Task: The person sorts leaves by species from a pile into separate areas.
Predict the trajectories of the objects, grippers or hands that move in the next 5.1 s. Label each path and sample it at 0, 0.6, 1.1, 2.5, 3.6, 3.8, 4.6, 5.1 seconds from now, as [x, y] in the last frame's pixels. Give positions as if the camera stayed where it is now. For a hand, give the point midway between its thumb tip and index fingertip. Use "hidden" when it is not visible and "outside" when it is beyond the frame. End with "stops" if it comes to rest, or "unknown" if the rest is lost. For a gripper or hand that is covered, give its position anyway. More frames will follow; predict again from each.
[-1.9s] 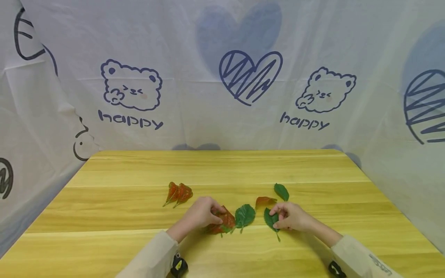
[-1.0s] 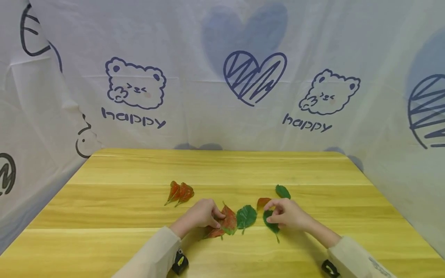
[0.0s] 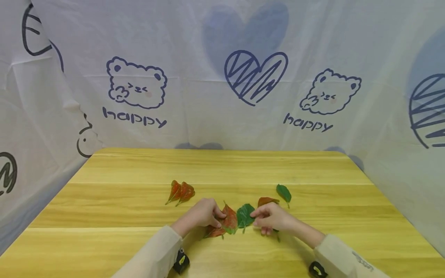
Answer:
green leaf: [246, 215] [248, 213] [253, 215] [289, 190] [297, 192] stops
right hand: [249, 215] [251, 210] [253, 209] [287, 187] [294, 191] [294, 192] [289, 193] [282, 202]

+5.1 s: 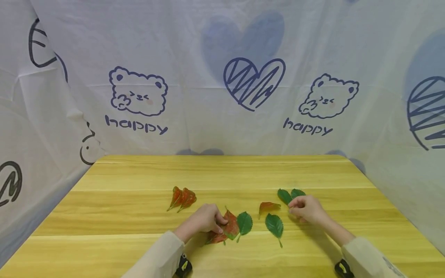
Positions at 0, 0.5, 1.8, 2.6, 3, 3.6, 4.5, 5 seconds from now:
red leaf with green tip: [232, 224] [232, 224] [234, 223] [235, 223] [234, 210] [224, 198] [217, 194] [217, 194]
left hand: [223, 224] [223, 225] [227, 221] [230, 209] [232, 205] [223, 195] [219, 192] [214, 189]
right hand: [284, 206] [277, 212] [271, 222] stops

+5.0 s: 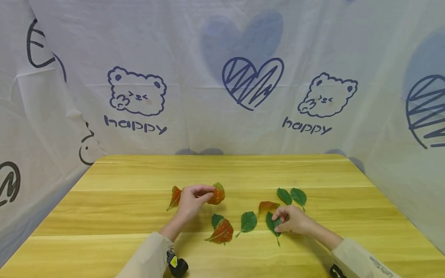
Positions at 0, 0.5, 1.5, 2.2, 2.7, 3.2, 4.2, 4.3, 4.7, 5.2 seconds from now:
red leaf with green tip: [216, 194] [206, 189] [201, 197] stops
left hand: [213, 189] [204, 184] [201, 188] [201, 191] [204, 191] [212, 198] [222, 225] stops

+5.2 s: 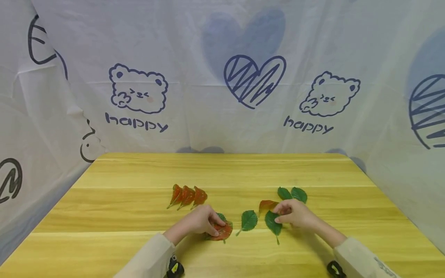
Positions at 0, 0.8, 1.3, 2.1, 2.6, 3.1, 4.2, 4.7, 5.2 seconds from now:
green leaf: [249, 221] [249, 221] [248, 221] [251, 228] [251, 227] [262, 217] [301, 193] [313, 191] [313, 194]
right hand: [270, 212] [249, 210] [244, 216] [244, 225] [246, 225] [258, 215] [300, 193] [310, 190] [310, 194]

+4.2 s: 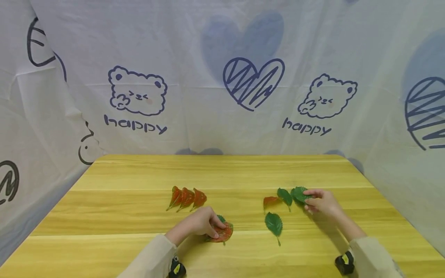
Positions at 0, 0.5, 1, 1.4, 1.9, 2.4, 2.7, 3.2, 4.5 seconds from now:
green leaf: [300, 194] [312, 192] [312, 195] stops
right hand: [299, 194] [309, 192] [309, 195] [308, 196] [299, 200] [288, 206] [282, 208] [272, 214] [270, 221]

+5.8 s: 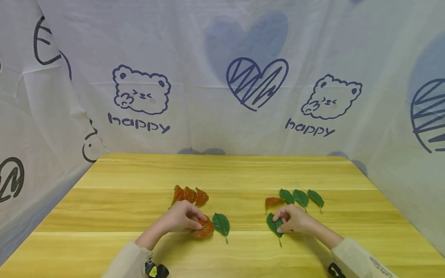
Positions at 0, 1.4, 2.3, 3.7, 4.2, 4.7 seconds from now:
red leaf: [204, 227] [170, 221] stops
left hand: [204, 219] [172, 214] [173, 207] [201, 208] [215, 215] [220, 217]

